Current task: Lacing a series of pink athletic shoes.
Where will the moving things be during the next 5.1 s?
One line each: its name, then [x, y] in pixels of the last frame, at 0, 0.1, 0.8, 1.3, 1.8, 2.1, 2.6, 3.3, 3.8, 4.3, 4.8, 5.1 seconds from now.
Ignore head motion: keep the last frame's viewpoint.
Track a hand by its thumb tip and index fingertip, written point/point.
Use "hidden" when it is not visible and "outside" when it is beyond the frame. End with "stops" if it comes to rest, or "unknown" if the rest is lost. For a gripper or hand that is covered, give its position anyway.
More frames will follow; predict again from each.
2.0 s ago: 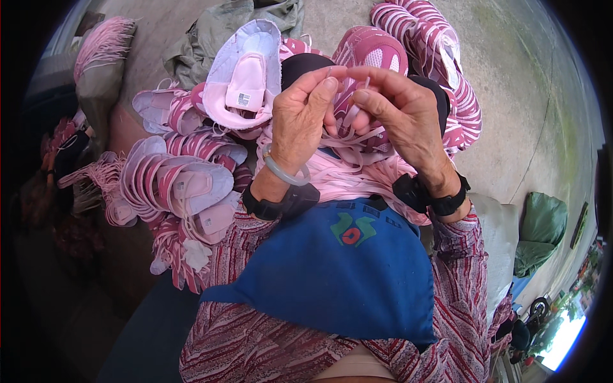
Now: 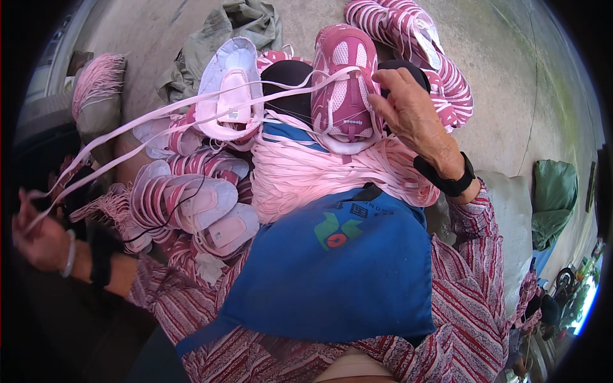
light pink shoelace: [259, 98] [268, 95] [265, 73] [336, 75] [348, 74] stops
left hand: [38, 180]/[31, 177] [76, 132]/[79, 115] [354, 71]/[350, 62] [86, 145]/[78, 136] [322, 73]/[321, 62] [320, 84]/[321, 74] [319, 82]/[321, 73] [293, 63]/[297, 51] [316, 81]/[313, 77] [328, 66]/[324, 63] [329, 68]/[324, 67] [326, 67]/[319, 65]
right hand: [375, 96]/[377, 79] [382, 85]/[380, 78] [355, 65]/[353, 51] [589, 149]/[586, 130] [396, 76]/[381, 56] [385, 81]/[383, 61] [380, 78]/[379, 68] [413, 59]/[408, 61] [376, 86]/[372, 78] [375, 68]/[373, 65] [378, 76]/[377, 70] [376, 69]/[377, 65]

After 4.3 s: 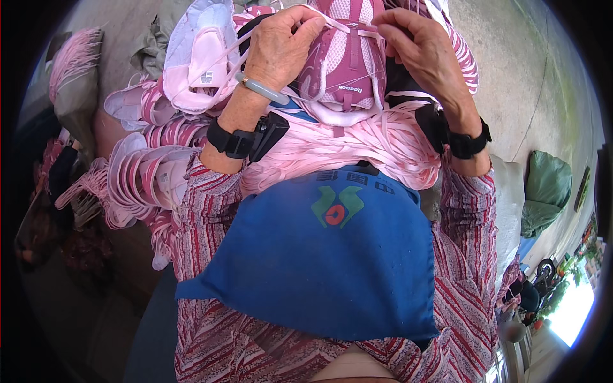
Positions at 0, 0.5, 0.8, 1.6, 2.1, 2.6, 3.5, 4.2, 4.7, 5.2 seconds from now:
pink mesh shoe upper: [346, 56] [346, 56] [347, 53] [355, 36] [364, 42] [355, 25] [375, 21] [366, 30] [360, 18] [363, 28]
light pink shoelace: [349, 30] [350, 31] [347, 30] [337, 21] [330, 24] [325, 25] [343, 28] [357, 22] [357, 21] [363, 28]
left hand: [324, 21]/[319, 18] [325, 24]/[318, 23] [322, 22]/[312, 20] [326, 30]/[313, 33] [324, 41]/[319, 21] [338, 51]/[320, 22] [352, 40]/[341, 37] [358, 32]/[342, 31] [363, 31]/[343, 33] [362, 39]/[345, 39]
right hand: [383, 29]/[379, 25] [385, 38]/[383, 31] [384, 30]/[384, 26] [377, 50]/[377, 40] [360, 40]/[368, 32] [348, 50]/[355, 41] [364, 53]/[370, 44] [378, 17]/[381, 18] [376, 41]/[383, 29] [387, 43]/[384, 26]

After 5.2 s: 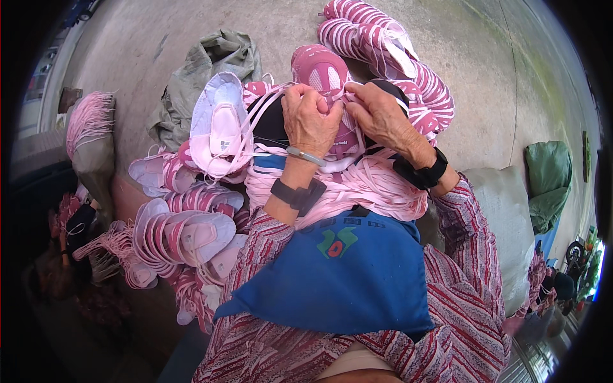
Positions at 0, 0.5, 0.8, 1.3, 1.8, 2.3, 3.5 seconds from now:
light pink shoelace: [333, 95] [331, 92] [333, 93] [335, 101] [333, 102] [316, 100] [311, 95]
left hand: [335, 104]/[322, 107] [337, 101]/[322, 104] [336, 100]/[322, 106] [335, 109]/[327, 109] [341, 111]/[333, 108] [323, 119]/[312, 100] [298, 107]/[309, 97]
right hand: [354, 102]/[349, 89] [343, 83]/[350, 89] [347, 104]/[351, 97] [359, 112]/[347, 100] [353, 118]/[352, 107] [320, 137]/[318, 128] [320, 107]/[328, 106]

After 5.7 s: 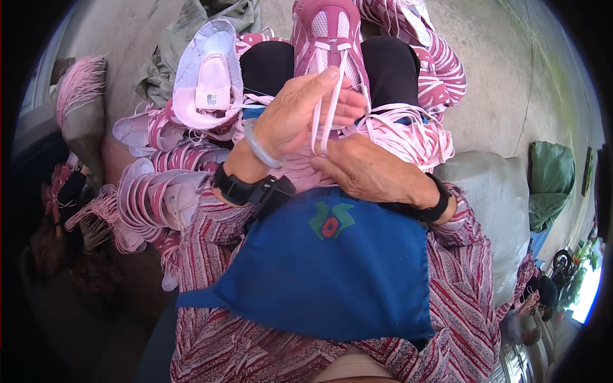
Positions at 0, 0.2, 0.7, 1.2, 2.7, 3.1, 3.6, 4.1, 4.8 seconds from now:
light pink shoelace: [330, 105] [320, 88] [352, 94] [329, 52] [333, 58] [330, 54] [336, 51] [344, 53] [339, 50]
left hand: [342, 81]/[359, 102] [328, 71]/[340, 78] [367, 134]/[374, 159] [123, 161]/[134, 161] [285, 75]/[286, 67] [293, 57]/[292, 50] [299, 52]/[295, 50] [302, 41]/[300, 44] [311, 44]/[304, 43]
right hand: [328, 160]/[330, 159] [344, 130]/[345, 121] [355, 101]/[344, 102] [434, 53]/[425, 56] [331, 132]/[319, 124] [439, 41]/[422, 33] [381, 59]/[376, 50] [408, 29]/[403, 26] [382, 38]/[382, 37]

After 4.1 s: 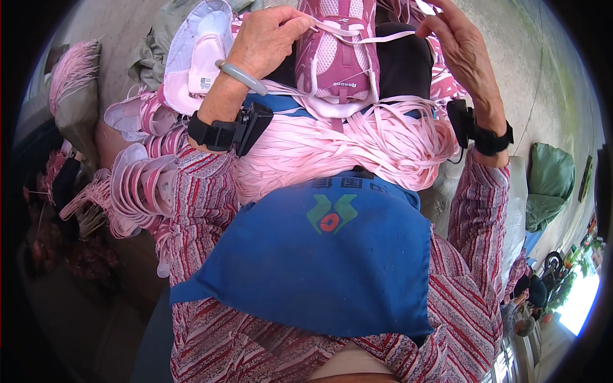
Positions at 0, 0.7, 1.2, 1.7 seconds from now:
left hand: [307, 23]/[305, 26] [317, 26]/[308, 25] [318, 30]/[308, 27] [317, 33]/[314, 28]
right hand: [425, 19]/[419, 15] [396, 26]/[395, 24] [387, 34]/[387, 32] [376, 36]/[378, 32]

